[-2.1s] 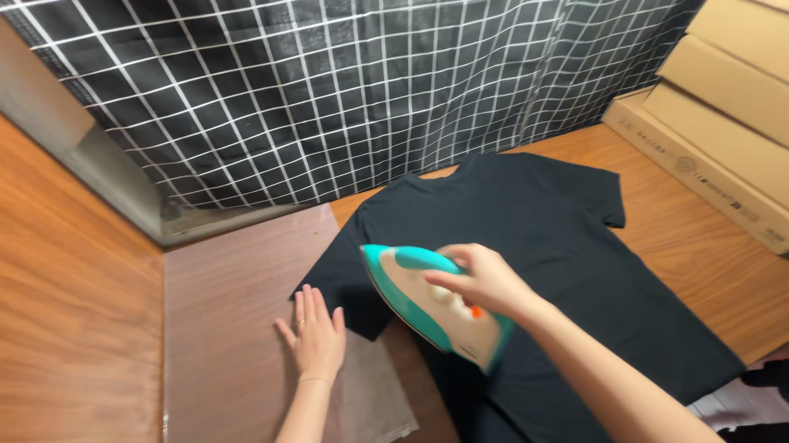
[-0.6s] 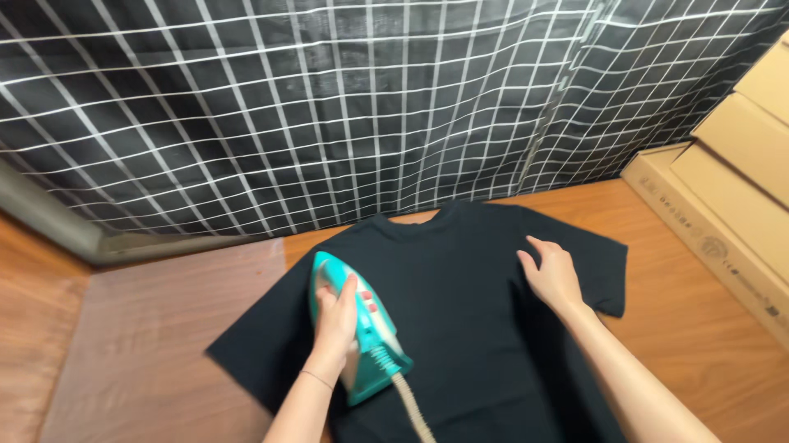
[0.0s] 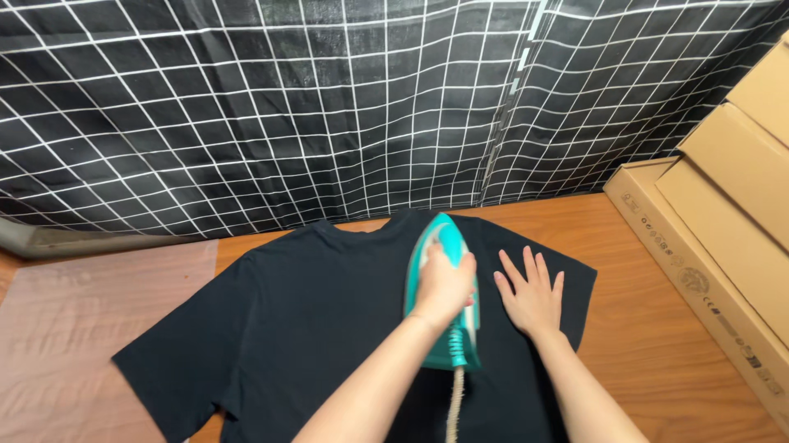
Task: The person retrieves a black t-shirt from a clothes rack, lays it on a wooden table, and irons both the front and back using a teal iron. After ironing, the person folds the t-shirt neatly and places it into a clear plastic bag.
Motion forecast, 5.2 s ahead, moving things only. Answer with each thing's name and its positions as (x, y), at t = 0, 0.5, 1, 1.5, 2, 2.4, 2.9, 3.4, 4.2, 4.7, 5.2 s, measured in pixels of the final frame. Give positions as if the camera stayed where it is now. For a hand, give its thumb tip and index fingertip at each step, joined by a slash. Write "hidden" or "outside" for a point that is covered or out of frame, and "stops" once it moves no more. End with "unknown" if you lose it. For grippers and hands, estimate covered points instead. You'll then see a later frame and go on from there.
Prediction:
teal and white iron: (444, 293) (452, 298) (327, 326) (258, 341) (450, 292) (556, 310) (620, 324) (584, 433) outside outside outside
left hand: (473, 253)/(444, 248) (473, 261)/(452, 263) (328, 285)/(323, 292) (260, 290)/(254, 298) (481, 248)/(462, 246) (278, 368)/(251, 347) (263, 389)/(244, 357) (244, 441)/(229, 402) outside/(239, 410) outside/(239, 404) outside
right hand: (498, 272)/(502, 253) (505, 272)/(505, 252) (504, 270)/(507, 251) (504, 270)/(506, 252) (456, 288)/(451, 254) (556, 279)/(550, 278) (624, 298)/(642, 326) outside/(574, 407) outside outside/(626, 431) outside

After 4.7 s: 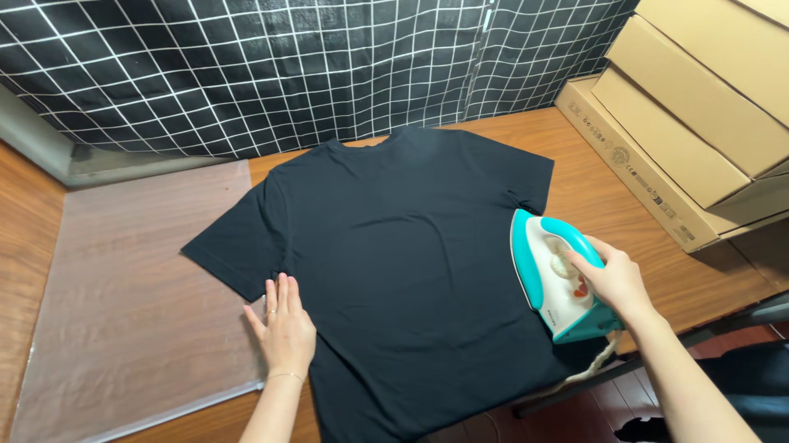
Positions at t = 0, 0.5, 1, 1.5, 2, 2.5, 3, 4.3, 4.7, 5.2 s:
teal and white iron: (561, 278) (550, 313) (546, 318) (554, 324) (437, 367) (330, 414) (435, 302) (660, 269) stops
black t-shirt: (413, 252) (413, 252) (413, 252) (413, 252) (413, 252) (413, 252) (413, 252) (413, 252) (422, 261) (414, 221)
left hand: (297, 312)/(291, 278) (474, 301)/(475, 293) (593, 282)/(588, 300) (598, 303)/(600, 322) (459, 346)/(464, 368) (315, 386)/(327, 400) (512, 361)/(482, 321) (363, 335)/(344, 305) (347, 308)/(339, 281) (342, 222)/(335, 204)
right hand: (569, 253)/(575, 238) (571, 298)/(572, 281) (591, 320)/(571, 302) (581, 326)/(578, 292) (594, 306)/(574, 293) (585, 298)/(575, 288) (483, 322)/(491, 333) (717, 300)/(736, 303) (497, 265)/(504, 237) (474, 192)/(479, 176)

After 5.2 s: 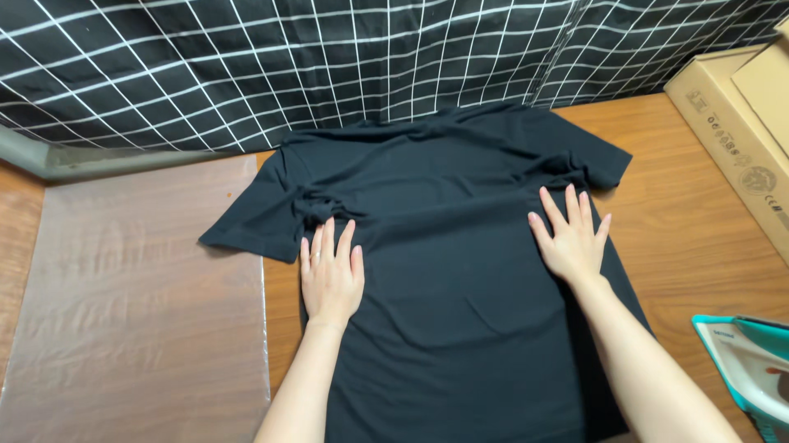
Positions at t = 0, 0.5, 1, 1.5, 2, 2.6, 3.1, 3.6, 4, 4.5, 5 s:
teal and white iron: (752, 369) (752, 369) outside outside outside outside outside outside outside outside outside
black t-shirt: (450, 246) (452, 275) stops
left hand: (358, 246)/(351, 222) (373, 340)/(365, 310) (328, 395)/(331, 363) (318, 418)/(311, 383) (307, 419)/(302, 380) (307, 417)/(313, 384) (300, 420)/(309, 386) (294, 420)/(307, 383) (298, 414)/(305, 384) (267, 331)/(274, 308) (252, 197)/(231, 171)
right hand: (533, 216)/(542, 192) (597, 363)/(596, 344) (762, 392)/outside outside outside/(368, 435) (639, 410)/(643, 373) (732, 398)/(760, 428) outside (778, 338)/(785, 356) (741, 380)/(784, 385) (480, 319)/(467, 310)

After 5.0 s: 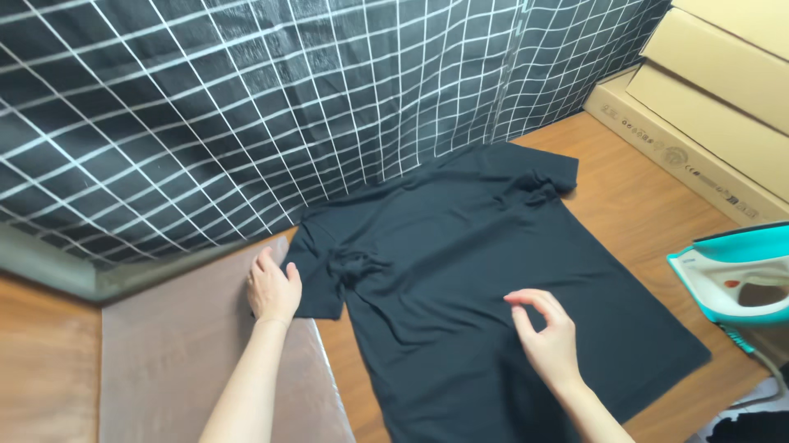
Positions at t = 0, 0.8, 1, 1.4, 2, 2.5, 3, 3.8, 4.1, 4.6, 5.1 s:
black t-shirt: (481, 277) (522, 284) (521, 300) (555, 329) (589, 360) outside outside outside outside (474, 355) (427, 288)
left hand: (288, 267)/(266, 250) (431, 363)/(423, 356) (416, 317)/(428, 315) (405, 287)/(426, 254) (435, 324)/(450, 317) outside outside outside (359, 416)/(357, 414) (322, 307)/(317, 316) (289, 245)/(278, 255)
right hand: (518, 308)/(506, 305) (413, 275)/(430, 248) (464, 316)/(458, 304) (557, 393)/(557, 428) outside outside outside outside (699, 303)/(692, 289) (536, 240)/(528, 235) (471, 169)/(481, 173)

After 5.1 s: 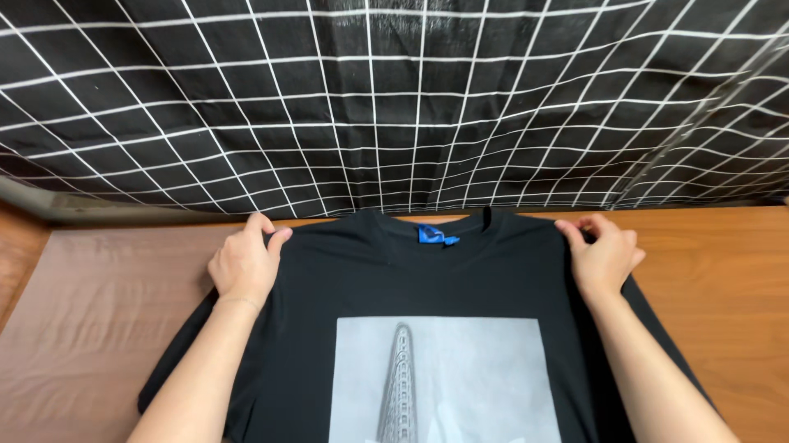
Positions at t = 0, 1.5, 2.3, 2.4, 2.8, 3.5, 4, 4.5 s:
black t-shirt: (432, 357) (452, 434) (470, 422) (474, 431) (466, 418) (454, 407) outside outside
left hand: (284, 230)/(268, 238) (167, 337)/(164, 327) (339, 345)/(328, 300) (339, 345)/(329, 300) (338, 347)/(329, 301) (285, 240)/(287, 235) outside outside
right hand: (561, 221)/(573, 230) (737, 306)/(725, 304) (723, 293)/(757, 338) (660, 289)/(676, 322) (551, 319)/(539, 305) (602, 262)/(607, 255) outside outside

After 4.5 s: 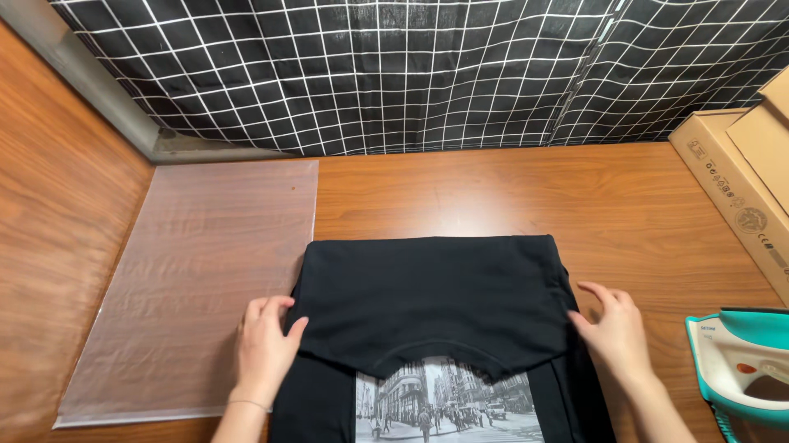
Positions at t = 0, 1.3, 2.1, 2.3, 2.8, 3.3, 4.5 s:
black t-shirt: (438, 345) (443, 238) (441, 252) (444, 241) (449, 280) (449, 300) (443, 318)
left hand: (302, 323)/(291, 304) (388, 193)/(374, 170) (344, 195)/(338, 186) (337, 169)/(329, 160) (311, 287)/(306, 281) (337, 323)/(323, 321) (328, 388)/(295, 366)
right hand: (573, 314)/(580, 284) (481, 185)/(491, 166) (527, 187)/(531, 176) (538, 164)/(540, 155) (617, 284)/(619, 270) (580, 305)/(597, 312) (590, 350)/(612, 331)

